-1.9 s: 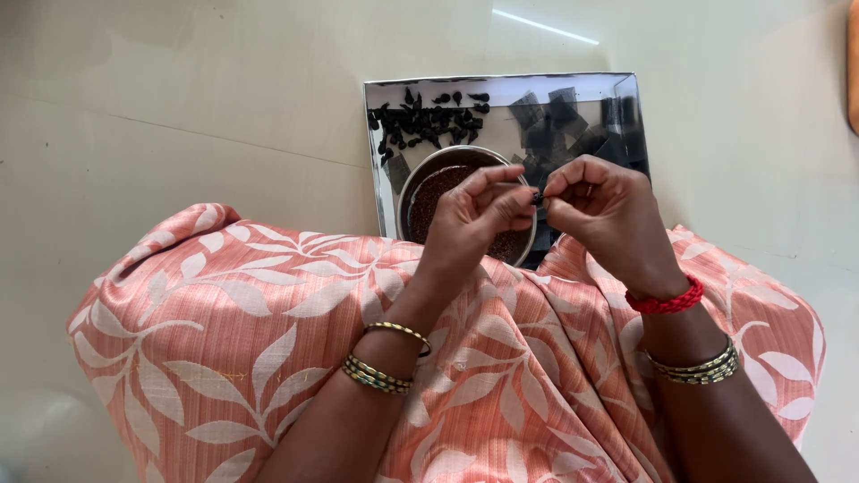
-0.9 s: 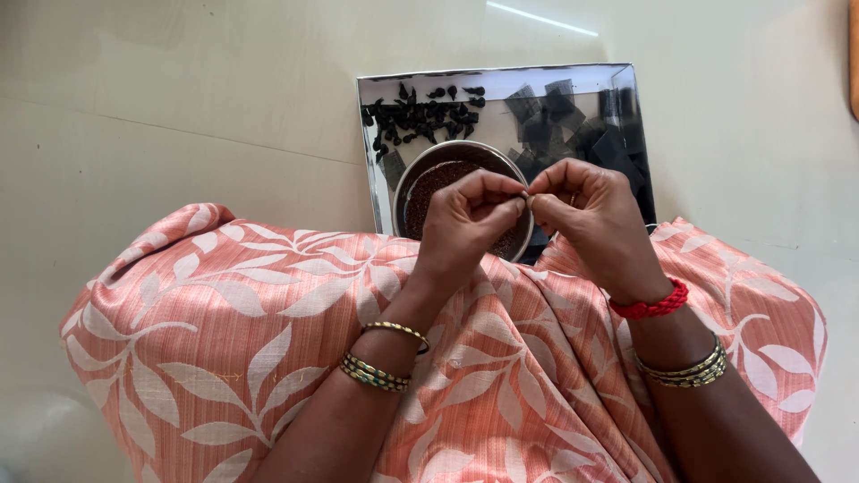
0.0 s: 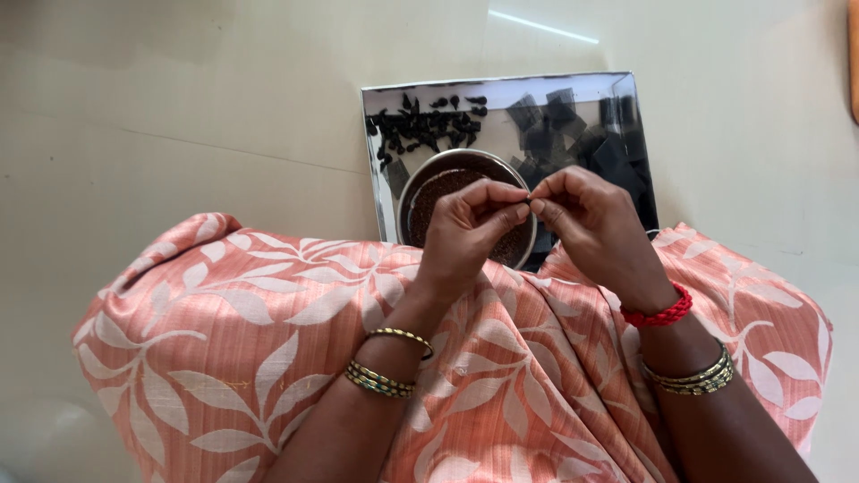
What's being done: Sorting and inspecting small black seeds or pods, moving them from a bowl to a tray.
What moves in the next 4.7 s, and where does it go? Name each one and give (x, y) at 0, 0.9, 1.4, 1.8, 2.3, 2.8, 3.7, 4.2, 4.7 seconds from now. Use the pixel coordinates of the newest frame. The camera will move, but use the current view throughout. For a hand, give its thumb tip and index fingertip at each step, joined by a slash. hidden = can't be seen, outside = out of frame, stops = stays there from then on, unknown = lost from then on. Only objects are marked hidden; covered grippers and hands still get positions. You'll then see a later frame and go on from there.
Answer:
small black mesh seed bundle: (530, 200) (533, 208) (491, 152) hidden hidden hidden hidden hidden hidden
black mesh seed wrapper: hidden hidden hidden hidden (524, 166) (568, 159) (497, 182) (482, 183) (470, 192)
left hand: (522, 212)/(525, 200) (528, 217)/(534, 204) (497, 200)/(478, 163) (505, 214)/(508, 201) (510, 219)/(513, 207) (507, 215)/(508, 205) (488, 182)/(494, 184) (464, 176)/(472, 172) (454, 181)/(465, 175)
right hand: (535, 205)/(537, 202) (540, 209)/(537, 210) (502, 153)/(503, 149) (491, 103)/(486, 98) (523, 177)/(515, 153) (568, 155)/(570, 154) (517, 176)/(513, 160) (503, 221)/(500, 206) (501, 224)/(491, 217)

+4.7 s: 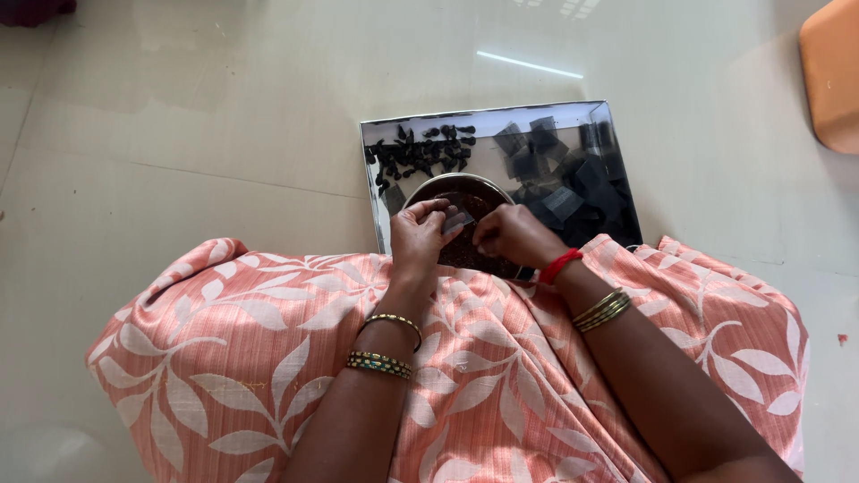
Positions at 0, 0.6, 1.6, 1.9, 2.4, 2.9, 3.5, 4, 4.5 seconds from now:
black mesh seed wrapper: (456, 217) (465, 222) (470, 219) (470, 221) (476, 219) stops
left hand: (441, 208)/(451, 202) (455, 215)/(467, 209) (461, 215)/(473, 209) (463, 217)/(476, 209) (460, 216)/(472, 207) (466, 214)/(479, 209) (464, 213)/(473, 207) (462, 210)/(468, 203) (467, 205)/(471, 201)
right hand: (487, 246)/(478, 240) (484, 208)/(472, 210) (488, 213)/(480, 203) (481, 218)/(475, 209) (499, 214)/(492, 208) (479, 207)/(480, 208) (484, 213)/(477, 207) (485, 206)/(483, 205) (488, 202)/(482, 198)

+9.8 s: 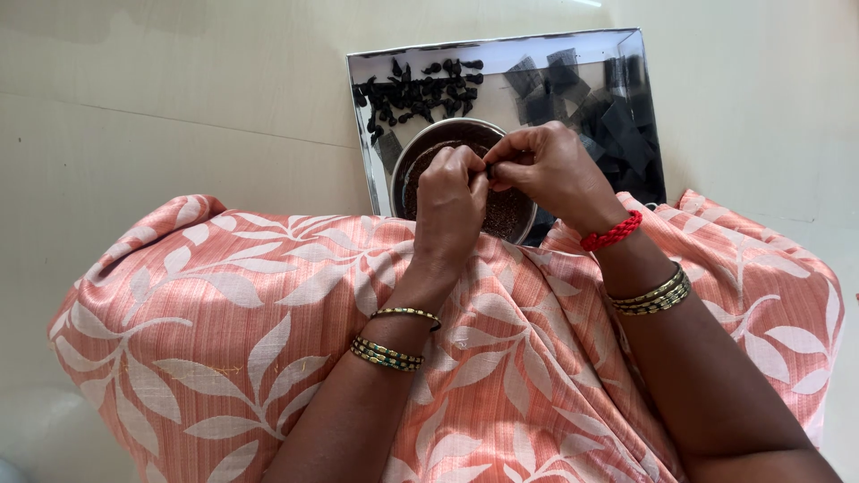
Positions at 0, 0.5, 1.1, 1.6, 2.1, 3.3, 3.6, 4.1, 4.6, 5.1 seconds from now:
black mesh seed wrapper: (490, 170) (496, 162) (495, 166) (495, 168) (497, 166) (528, 186) (526, 188) (538, 185) (520, 187) (531, 181)
left hand: (485, 172)/(477, 170) (487, 167)/(483, 139) (489, 163)/(493, 157) (492, 169)/(494, 165) (493, 171)/(499, 163) (521, 196)/(524, 179) (520, 200)/(522, 184) (522, 207)/(537, 187) (511, 178)/(523, 182) (525, 194)/(524, 182)
right hand: (496, 168)/(488, 163) (504, 158)/(497, 159) (502, 163)/(491, 163) (499, 169)/(494, 167) (503, 171)/(502, 160) (532, 172)/(530, 183) (532, 178)/(529, 187) (539, 172)/(546, 181) (525, 193)/(536, 188) (533, 182)/(535, 186)

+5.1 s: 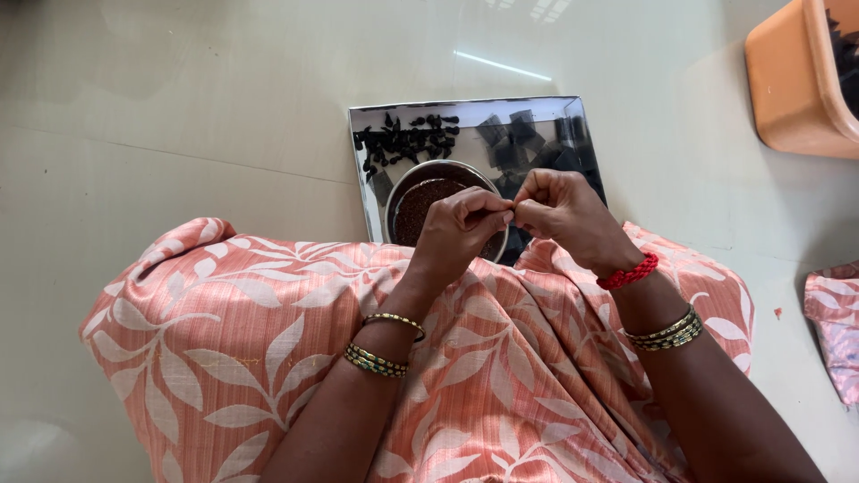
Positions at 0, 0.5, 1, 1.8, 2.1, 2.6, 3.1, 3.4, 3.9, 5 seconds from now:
left hand: (509, 218)/(508, 209) (510, 213)/(506, 171) (504, 213)/(509, 208) (495, 212)/(501, 211) (493, 213)/(497, 204) (490, 202)/(496, 193) (494, 205)/(499, 198) (496, 210)/(499, 204) (498, 217)/(499, 209) (503, 228)/(504, 203)
right hand: (516, 208)/(517, 212) (522, 202)/(526, 204) (514, 213)/(520, 214) (501, 217)/(514, 217) (504, 204)/(514, 211) (525, 190)/(522, 195) (508, 204)/(508, 197) (510, 204)/(512, 199) (507, 210)/(512, 210) (511, 218)/(509, 221)

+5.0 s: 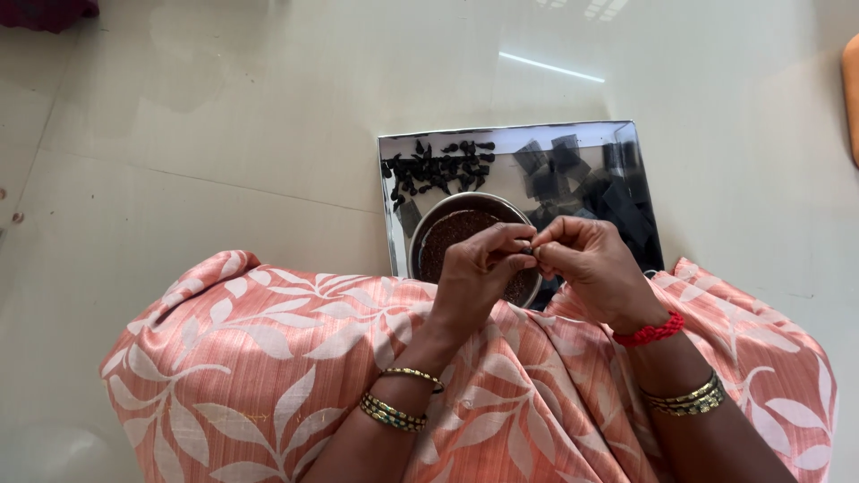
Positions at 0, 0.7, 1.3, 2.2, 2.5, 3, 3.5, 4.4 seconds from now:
black mesh seed wrapper: (532, 248) (526, 183) hidden hidden hidden hidden hidden hidden
black mesh square: (530, 157) (530, 157) (534, 149) (489, 223) (477, 236) (477, 239) (490, 243) (485, 236)
left hand: (529, 260)/(532, 232) (523, 260)/(511, 230) (519, 254)/(514, 238) (480, 213)/(484, 210) (464, 220)/(469, 217) (465, 221)/(477, 217) (481, 224)/(494, 221) (470, 218)/(481, 212)
right hand: (539, 247)/(537, 251) (531, 180)/(531, 177) (544, 150)/(553, 137) (517, 215)/(511, 210) (503, 272)/(490, 252) (511, 256)/(503, 247) (505, 229)/(498, 224) (507, 267)/(502, 253)

